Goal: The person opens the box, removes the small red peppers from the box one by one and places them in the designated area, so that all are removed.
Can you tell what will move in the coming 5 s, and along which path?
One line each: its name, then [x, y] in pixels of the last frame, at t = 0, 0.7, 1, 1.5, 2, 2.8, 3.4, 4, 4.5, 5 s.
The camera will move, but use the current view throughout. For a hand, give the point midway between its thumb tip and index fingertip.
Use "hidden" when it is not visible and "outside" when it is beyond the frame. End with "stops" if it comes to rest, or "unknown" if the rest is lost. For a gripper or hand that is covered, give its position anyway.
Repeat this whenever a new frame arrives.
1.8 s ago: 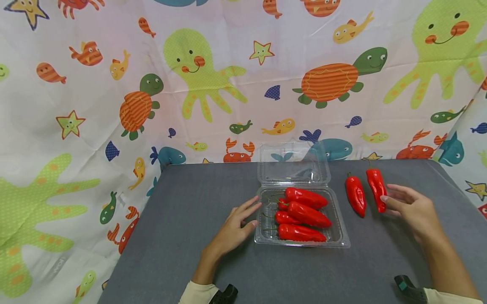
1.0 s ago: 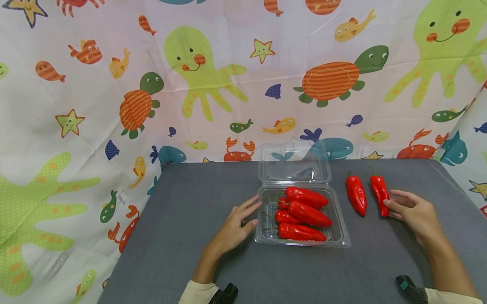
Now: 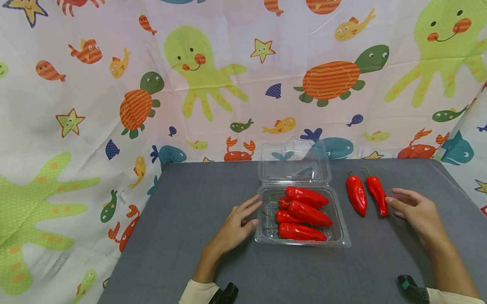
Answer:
right hand: [387, 193] [383, 185] [378, 183] [365, 183] [346, 189] [326, 201] [316, 207] [311, 213] [309, 216] [307, 220]

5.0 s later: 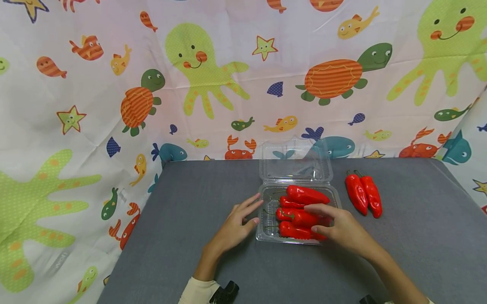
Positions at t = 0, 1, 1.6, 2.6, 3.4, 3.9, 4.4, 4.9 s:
small red pepper: [307, 219] [309, 222] [307, 213] [325, 196] [360, 177] [379, 175] [388, 177] [389, 183]
right hand: [309, 219] [311, 220] [309, 212] [330, 194] [367, 180] [385, 179] [390, 181] [394, 188]

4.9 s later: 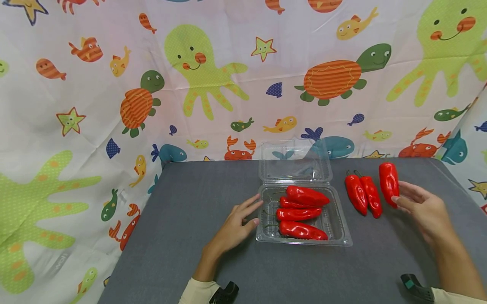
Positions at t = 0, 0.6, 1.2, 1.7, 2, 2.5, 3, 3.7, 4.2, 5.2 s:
small red pepper: [389, 183] [391, 190] [390, 194] stops
right hand: [393, 188] [395, 192] [395, 196] [399, 197] [403, 195] [404, 186] [389, 179] [364, 181] [343, 185] [315, 192]

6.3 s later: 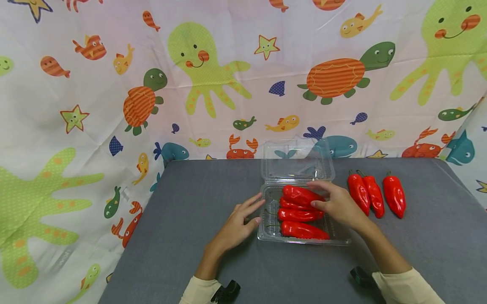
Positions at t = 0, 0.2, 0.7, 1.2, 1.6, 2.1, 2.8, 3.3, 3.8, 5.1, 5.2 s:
small red pepper: [304, 197] [303, 197] [302, 198] [303, 201] [307, 198] [325, 189] [357, 187] [381, 186] [405, 190] [421, 199] [422, 199]
right hand: [309, 194] [309, 195] [308, 197] [308, 199] [313, 199] [332, 191] [362, 186] [385, 187] [411, 191] [430, 203] [430, 203]

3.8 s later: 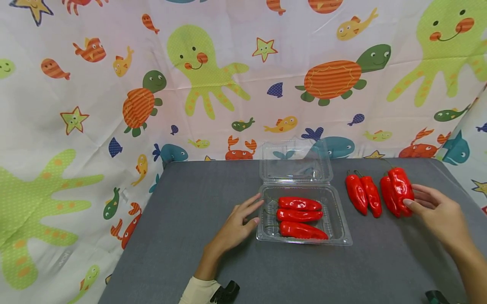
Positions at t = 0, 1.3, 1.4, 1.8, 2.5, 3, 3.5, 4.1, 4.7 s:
small red pepper: [402, 189] [418, 198] stops
right hand: [408, 190] [427, 202] [427, 203] [427, 203] [430, 200] [426, 193] [400, 187] [365, 187] [340, 196]

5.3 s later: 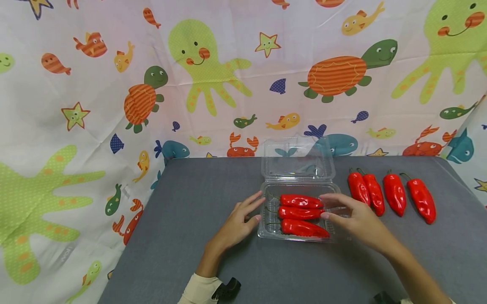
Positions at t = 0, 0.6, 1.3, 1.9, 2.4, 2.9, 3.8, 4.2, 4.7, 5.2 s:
small red pepper: [304, 228] [304, 228] [302, 228] [302, 228] [302, 227] [303, 227] [313, 215] [321, 210] [335, 208] [350, 210]
right hand: [321, 206] [307, 215] [303, 219] [303, 222] [303, 224] [303, 222] [314, 209] [322, 203] [337, 200] [353, 202]

